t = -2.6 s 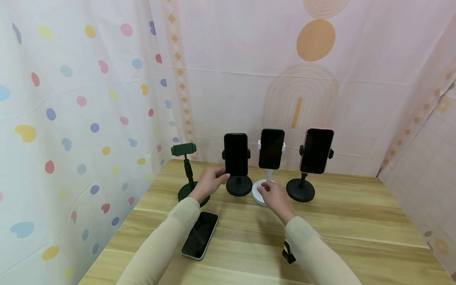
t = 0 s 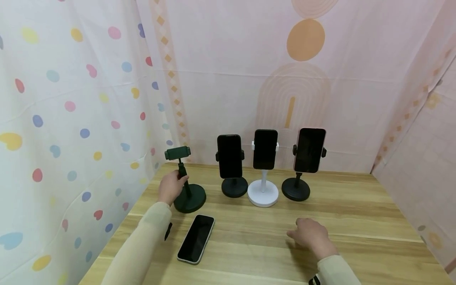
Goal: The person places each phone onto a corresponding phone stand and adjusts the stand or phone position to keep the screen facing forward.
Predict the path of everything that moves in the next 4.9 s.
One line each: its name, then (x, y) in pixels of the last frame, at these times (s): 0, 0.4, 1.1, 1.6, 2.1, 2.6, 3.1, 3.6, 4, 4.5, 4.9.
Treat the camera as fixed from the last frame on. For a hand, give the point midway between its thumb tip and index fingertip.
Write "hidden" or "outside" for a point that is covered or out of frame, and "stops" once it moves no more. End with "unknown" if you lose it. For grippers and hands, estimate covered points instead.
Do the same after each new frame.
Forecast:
dark green phone stand: (186, 183) (190, 182) (203, 189) (221, 199) (238, 204) (244, 203) stops
left hand: (176, 177) (180, 176) (195, 183) (210, 192) (227, 198) (234, 195) (236, 197) (231, 199) (213, 199) (187, 202) (181, 201)
right hand: (281, 227) (281, 227) (279, 225) (278, 226) (277, 227) (278, 228) (275, 230) (274, 231) (272, 231) (258, 238) (235, 240)

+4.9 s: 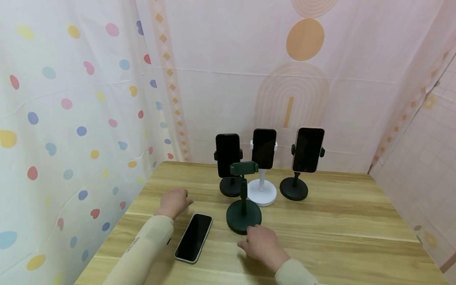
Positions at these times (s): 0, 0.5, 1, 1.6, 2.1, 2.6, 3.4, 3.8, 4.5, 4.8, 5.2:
phone with pale case: (194, 237) (194, 237) (194, 237) (191, 237) (191, 237) (198, 237) (203, 234) (207, 235) (212, 239) (215, 236) (220, 230)
left hand: (179, 200) (170, 200) (163, 201) (162, 201) (163, 201) (163, 203) (167, 202) (170, 202) (173, 203) stops
right hand: (233, 240) (212, 236) (198, 236) (193, 236) (198, 233) (197, 234) (202, 246) (206, 245) (211, 247) (215, 244) (219, 236)

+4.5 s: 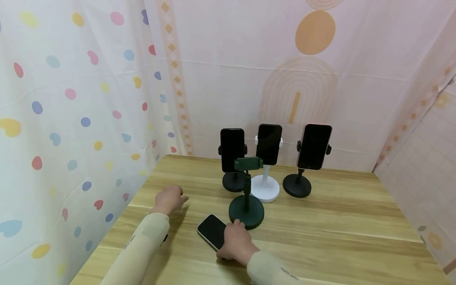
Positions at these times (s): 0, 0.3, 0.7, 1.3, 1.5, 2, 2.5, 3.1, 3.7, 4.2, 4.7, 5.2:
phone with pale case: (217, 234) (220, 231) (224, 225) (228, 214) (229, 209) (233, 199) (240, 186) (247, 173) (248, 168) stops
left hand: (175, 197) (176, 197) (179, 195) (183, 189) (184, 186) (188, 180) (192, 176) (207, 172) (222, 167) (225, 165) stops
right hand: (213, 242) (217, 238) (221, 231) (224, 219) (225, 215) (228, 206) (231, 194) (236, 180) (238, 175) (242, 174) (238, 175) (238, 174)

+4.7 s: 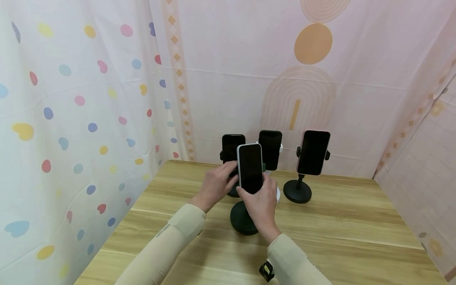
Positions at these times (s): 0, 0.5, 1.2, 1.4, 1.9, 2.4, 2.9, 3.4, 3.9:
right hand: (239, 178) (239, 178) (239, 180) (239, 180) (240, 179) (249, 163) stops

